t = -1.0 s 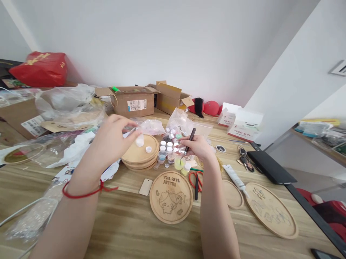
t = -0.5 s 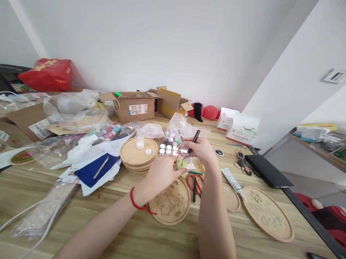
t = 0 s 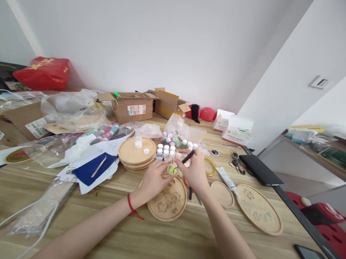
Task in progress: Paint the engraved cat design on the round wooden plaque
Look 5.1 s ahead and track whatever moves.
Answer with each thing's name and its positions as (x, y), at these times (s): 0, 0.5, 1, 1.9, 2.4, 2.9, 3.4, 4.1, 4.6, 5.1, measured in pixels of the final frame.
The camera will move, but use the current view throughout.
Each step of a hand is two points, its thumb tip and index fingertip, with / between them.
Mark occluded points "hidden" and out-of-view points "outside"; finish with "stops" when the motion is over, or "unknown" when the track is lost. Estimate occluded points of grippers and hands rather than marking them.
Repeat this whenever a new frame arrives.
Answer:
small cup of yellow-green paint: (172, 169) (168, 174) (168, 175) (166, 173) stops
dark-handled paint spatula: (185, 159) (183, 171) (182, 168) (180, 168) (181, 169) (178, 169) (179, 169) (180, 169) (179, 169) (180, 173)
left hand: (175, 175)/(172, 168) (169, 179)/(171, 171) (169, 179)/(170, 174) (168, 176)/(169, 169) stops
right hand: (176, 158)/(178, 153) (170, 173)/(172, 175) (174, 169)/(172, 170) (172, 169)/(170, 171) (173, 169)/(171, 171) (172, 169)/(169, 171) (172, 169)/(171, 172) (172, 169)/(170, 172) (170, 169)/(169, 169) (171, 173)/(170, 177)

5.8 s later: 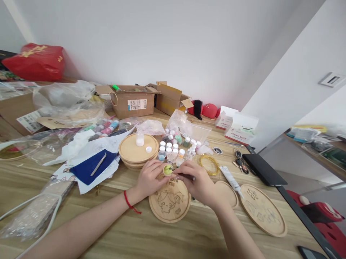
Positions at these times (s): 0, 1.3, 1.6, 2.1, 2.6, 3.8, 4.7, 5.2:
small cup of yellow-green paint: (168, 170) (170, 171) (170, 171) (169, 168) (168, 169) (170, 172) (170, 170) (179, 165)
dark-handled paint spatula: (184, 175) (188, 178) (188, 180) (182, 182) (183, 182) (186, 169) (189, 164) (199, 159)
left hand: (170, 174)/(170, 166) (171, 174)/(172, 166) (171, 174)/(172, 166) (169, 174)/(170, 165) (170, 173)/(171, 166) (171, 175)/(172, 168) (172, 175)/(172, 164) (158, 155)/(154, 142)
right hand: (178, 175)/(172, 177) (180, 179)/(175, 179) (179, 180)/(176, 183) (173, 182)/(170, 181) (177, 182)/(173, 184) (179, 169)/(176, 173) (184, 157)/(176, 160) (195, 152)/(187, 153)

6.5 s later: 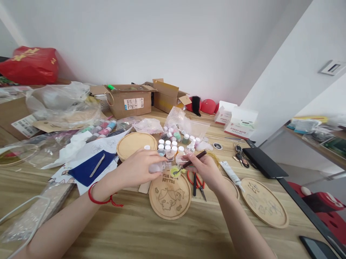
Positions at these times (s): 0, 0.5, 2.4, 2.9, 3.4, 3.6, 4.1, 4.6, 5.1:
small clear plastic bottle: (158, 167) hidden hidden (139, 135) (135, 136) stops
right hand: (185, 152)/(181, 159) (184, 155)/(178, 162) (182, 157)/(177, 164) (183, 156)/(178, 163) (183, 156)/(178, 163) (184, 156)/(178, 163) (186, 154)/(181, 161) (184, 155)/(178, 163) (181, 159)/(183, 162)

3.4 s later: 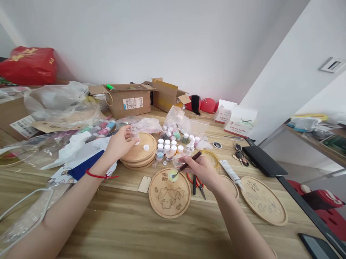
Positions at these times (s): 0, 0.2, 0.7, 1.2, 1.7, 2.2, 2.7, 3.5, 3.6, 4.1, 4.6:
small cup of yellow-green paint: (173, 175) (173, 174) (176, 172) (174, 176) (168, 169) (166, 167) (168, 170) (170, 174) (170, 174) stops
dark-handled paint spatula: (188, 163) (189, 162) (192, 161) (189, 163) (186, 161) (183, 164) (186, 166) (184, 169) (184, 166) (186, 169) (187, 169)
left hand: (139, 140)/(132, 128) (138, 140)/(130, 121) (150, 165)/(156, 164) (179, 188)/(180, 172) (174, 173)/(171, 166) (171, 171)/(169, 165) (174, 174)/(170, 168) (174, 177)/(172, 173) (174, 177)/(172, 171) (175, 178)/(173, 173) (177, 181)/(174, 173)
right hand: (182, 155)/(178, 163) (183, 155)/(178, 162) (185, 153)/(180, 160) (183, 155)/(178, 162) (180, 159)/(183, 161) (185, 172)/(177, 164) (190, 171)/(179, 171) (187, 172)/(176, 176) (187, 170)/(176, 172) (187, 173)/(179, 176) (188, 175)/(182, 177)

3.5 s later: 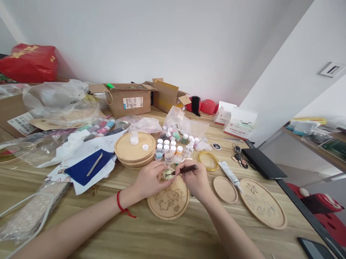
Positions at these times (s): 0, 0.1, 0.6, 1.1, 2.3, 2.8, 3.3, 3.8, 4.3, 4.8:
small cup of yellow-green paint: (169, 174) (169, 175) (169, 176) (170, 177) (168, 175) (162, 175) (156, 177) stops
dark-handled paint spatula: (183, 170) (183, 167) (184, 170) (186, 170) (184, 171) (180, 168) (175, 179) (170, 197) (173, 189) (174, 190)
left hand: (173, 178)/(170, 173) (173, 178)/(171, 172) (173, 179)/(171, 174) (175, 182)/(173, 174) (172, 177)/(170, 171) (165, 179)/(164, 172) (160, 183)/(159, 170) (158, 185)/(157, 176) (159, 186)/(159, 173) (159, 185)/(158, 172)
right hand: (185, 173)/(175, 177) (186, 170)/(174, 173) (185, 174)/(177, 177) (187, 175)/(181, 178) (185, 173)/(177, 173) (182, 177)/(173, 171) (175, 180)/(171, 179) (166, 201)/(161, 192) (170, 194)/(162, 192) (171, 191)/(167, 195)

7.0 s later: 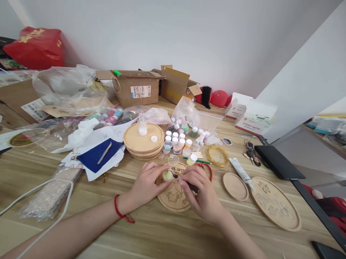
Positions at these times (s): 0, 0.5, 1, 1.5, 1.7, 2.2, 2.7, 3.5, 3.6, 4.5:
right hand: (182, 185)/(178, 188) (182, 185)/(178, 188) (183, 183)/(179, 186) (183, 184)/(179, 186) (184, 183)/(180, 186) (183, 184)/(179, 188) (183, 184)/(180, 189) (182, 185)/(178, 187) (182, 186)/(177, 186) (184, 176)/(182, 181)

